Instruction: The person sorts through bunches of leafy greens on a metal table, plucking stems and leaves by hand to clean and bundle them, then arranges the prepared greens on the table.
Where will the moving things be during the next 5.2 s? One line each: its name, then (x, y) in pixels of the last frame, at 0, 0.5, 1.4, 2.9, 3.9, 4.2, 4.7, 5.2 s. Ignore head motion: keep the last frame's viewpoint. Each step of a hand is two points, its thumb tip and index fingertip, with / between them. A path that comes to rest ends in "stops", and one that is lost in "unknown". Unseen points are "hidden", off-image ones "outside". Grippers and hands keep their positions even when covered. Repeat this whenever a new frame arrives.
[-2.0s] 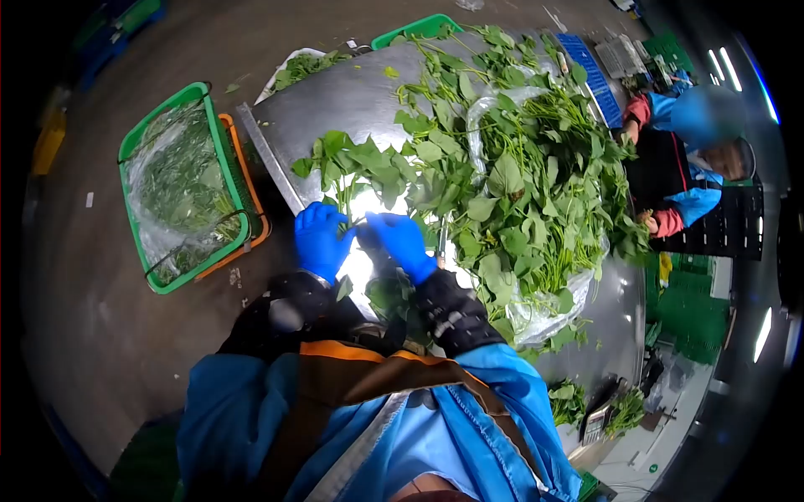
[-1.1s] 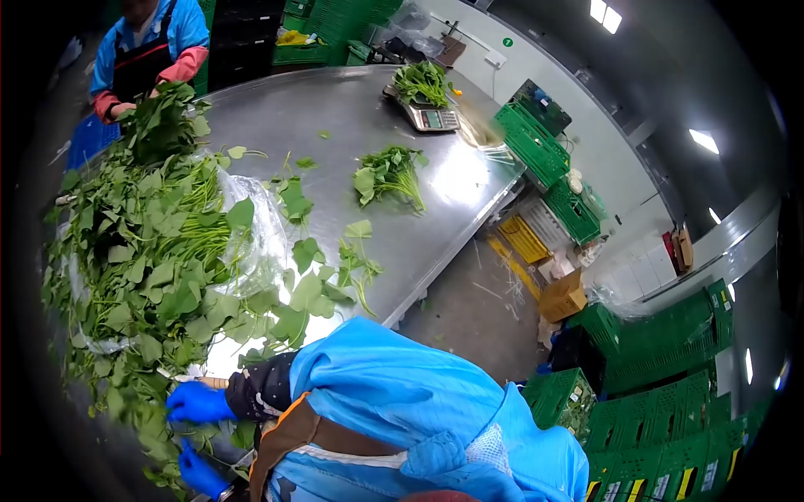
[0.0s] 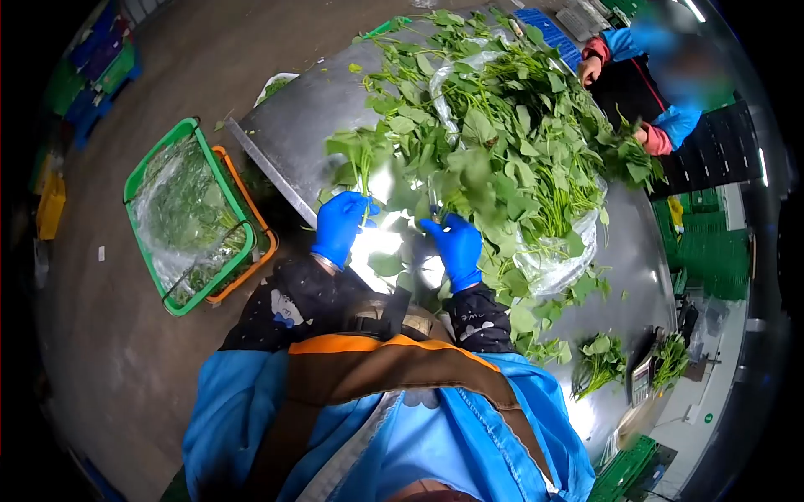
small bunch of leafy greens: (362, 161) (455, 210) (594, 360) (602, 363) stops
large bunch of long-stemmed greens: hidden hidden (557, 208) (559, 189) (553, 255) (539, 252) (545, 254) (513, 278)
left hand: (365, 202)/(368, 202) (432, 252)/(428, 248) (398, 235)/(395, 219) (393, 226)/(388, 218) (548, 280)/(547, 283) (533, 278)/(534, 278) (540, 268)/(543, 270) (516, 309)/(517, 306)
right hand: (427, 219)/(435, 216) (433, 266)/(428, 259) (580, 387)/(586, 388) (568, 227)/(590, 203) (534, 312)/(560, 287) (581, 318)/(578, 311) (563, 246)/(568, 239) (538, 319)/(530, 313)

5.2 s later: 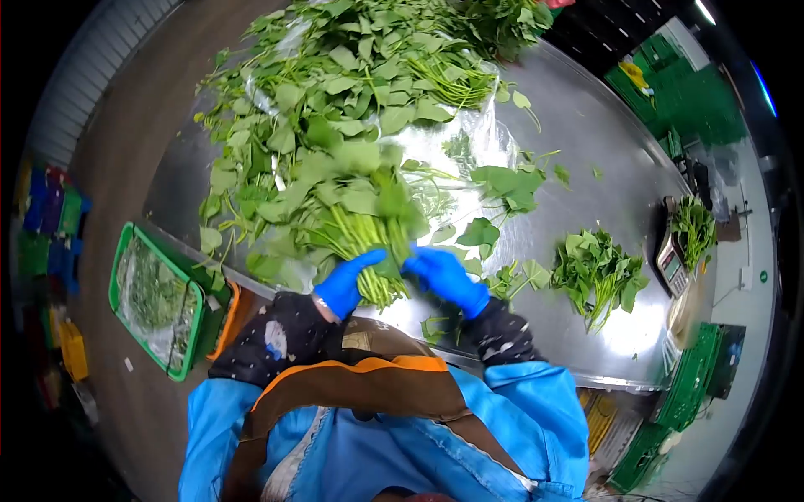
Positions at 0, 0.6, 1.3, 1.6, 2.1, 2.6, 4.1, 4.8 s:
large bunch of long-stemmed greens: (356, 220) (352, 217) (251, 306) (110, 185) (177, 194) (179, 192) (132, 153) (190, 166)
wooden-handled knife: (276, 173) (276, 173) (276, 173) (263, 193) (243, 198) hidden (267, 203) (207, 204)
left hand: (376, 254)/(389, 248) (403, 268)/(410, 271) (282, 327)/(281, 290) (138, 179)/(136, 162) (205, 190)/(205, 183) (205, 191)/(206, 184) (139, 182)/(151, 162) (185, 214)/(193, 192)
right hand: (419, 253)/(416, 249) (389, 274)/(393, 254) (304, 325)/(307, 293) (262, 208)/(278, 188) (250, 225)/(260, 212) (234, 197)/(241, 188) (303, 217)/(309, 200) (218, 197)/(233, 200)

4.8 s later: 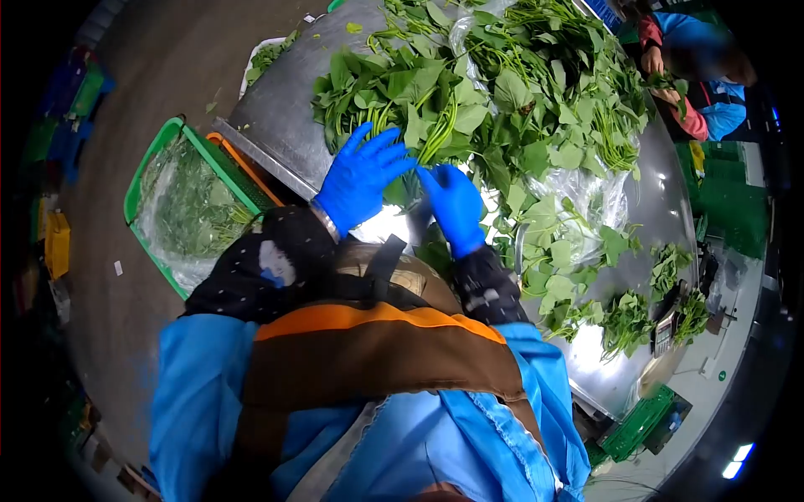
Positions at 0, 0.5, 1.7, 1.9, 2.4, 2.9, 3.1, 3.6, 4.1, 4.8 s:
large bunch of long-stemmed greens: (396, 113) (446, 126) (313, 199) (268, 167) (318, 126) (359, 115) (356, 121) (354, 140) (359, 126) (321, 100)
left hand: (373, 176)/(402, 156) (459, 190)/(460, 178) (329, 207)/(349, 208) (289, 181)/(311, 173) (365, 164)/(369, 157) (392, 150)/(387, 156) (384, 153)/(390, 161) (371, 165)/(387, 168) (378, 149)/(392, 162) (348, 110)/(374, 114)
right hand: (429, 175)/(438, 183) (437, 207)/(447, 198) (413, 201)/(426, 194) (403, 169)/(413, 165) (487, 172)/(502, 161) (444, 171)/(450, 171) (430, 182)/(441, 180) (407, 202)/(403, 197) (491, 186)/(489, 175) (545, 180)/(533, 170)

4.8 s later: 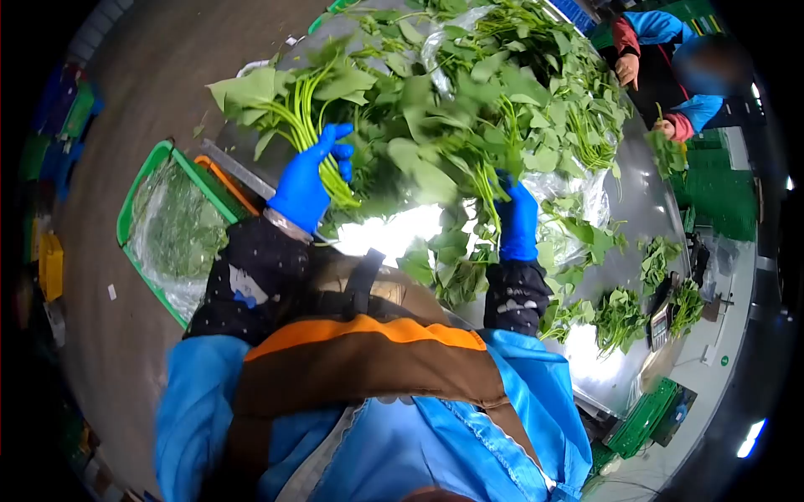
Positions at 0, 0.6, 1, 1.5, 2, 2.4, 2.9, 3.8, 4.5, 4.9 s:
large bunch of long-stemmed greens: (299, 119) (360, 121) (383, 119) (406, 128) (395, 133) (404, 130) (355, 94) (386, 126) (222, 106) (233, 130)
left hand: (324, 127)/(349, 130) (403, 166)/(411, 162) (413, 173)/(408, 172) (425, 186)/(422, 184) (408, 189)/(403, 189) (415, 183)/(417, 188) (384, 149)/(403, 144) (399, 173)/(411, 161) (239, 111)/(259, 111) (252, 138)/(267, 133)
right hand: (517, 181)/(505, 173) (472, 202)/(463, 191) (429, 212)/(430, 199) (447, 184)/(439, 187) (503, 212)/(503, 200) (443, 188)/(432, 183) (477, 182)/(452, 183) (433, 173)/(426, 164) (388, 175)/(381, 157) (359, 203)/(367, 194)

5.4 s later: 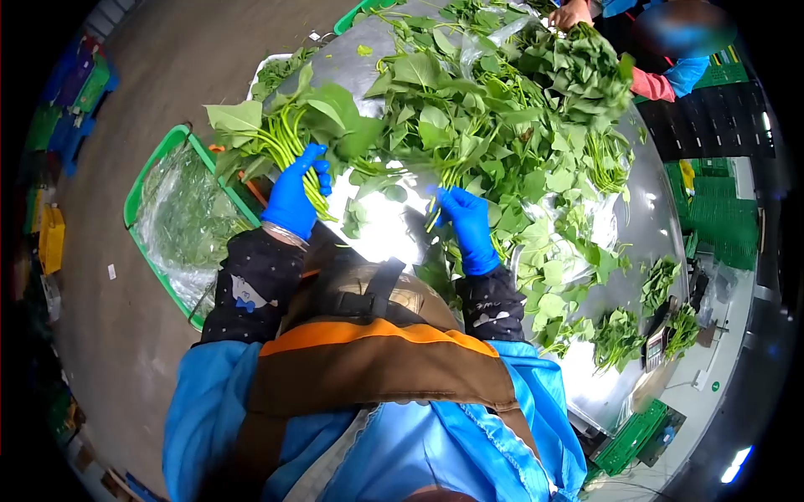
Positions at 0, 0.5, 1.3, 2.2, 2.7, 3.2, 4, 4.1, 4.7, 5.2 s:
large bunch of long-stemmed greens: (286, 136) (308, 115) (319, 92) (352, 120) (324, 108) (352, 109) (302, 112) (289, 108) (281, 130) (280, 124)
left hand: (312, 149)/(323, 148) (359, 143)/(364, 140) (363, 118)/(372, 108) (390, 159)/(398, 157) (359, 129)/(375, 124) (387, 149)/(397, 137) (324, 117)/(330, 128) (314, 116)/(328, 121) (313, 134)/(323, 134) (329, 132)/(334, 134)
right hand: (435, 195)/(428, 195) (441, 192)/(443, 189) (457, 245)/(458, 234) (414, 155)/(400, 150) (429, 195)/(429, 172) (404, 192)/(403, 185) (455, 197)/(456, 193) (454, 195)/(456, 193) (481, 169)/(475, 164) (445, 190)/(448, 181)

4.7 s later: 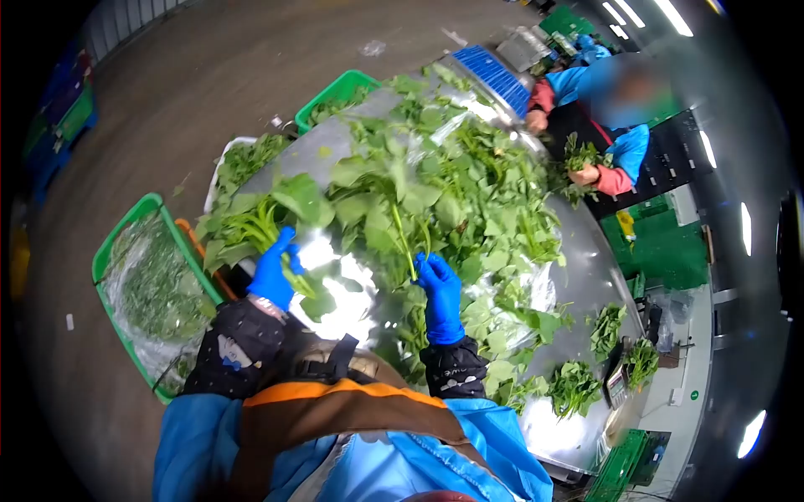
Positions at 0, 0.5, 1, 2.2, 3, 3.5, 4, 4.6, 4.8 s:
large bunch of long-stemmed greens: (261, 226) (262, 221) (320, 211) (315, 204) (349, 218) (282, 192) (352, 224) (371, 247) (370, 254)
left hand: (288, 233)/(295, 233) (302, 233)/(305, 234) (353, 240)/(350, 247) (333, 229)/(340, 224) (362, 259)/(373, 248) (323, 215)/(326, 209) (379, 261)/(384, 252) (393, 298)/(388, 304) (399, 346)/(407, 320)
right hand: (423, 262)/(419, 258) (394, 281)/(397, 274) (357, 305)/(357, 294) (382, 278)/(380, 266) (377, 286)/(376, 275) (386, 300)/(391, 281) (360, 298)/(370, 271) (383, 301)/(379, 297) (387, 310)/(380, 303)

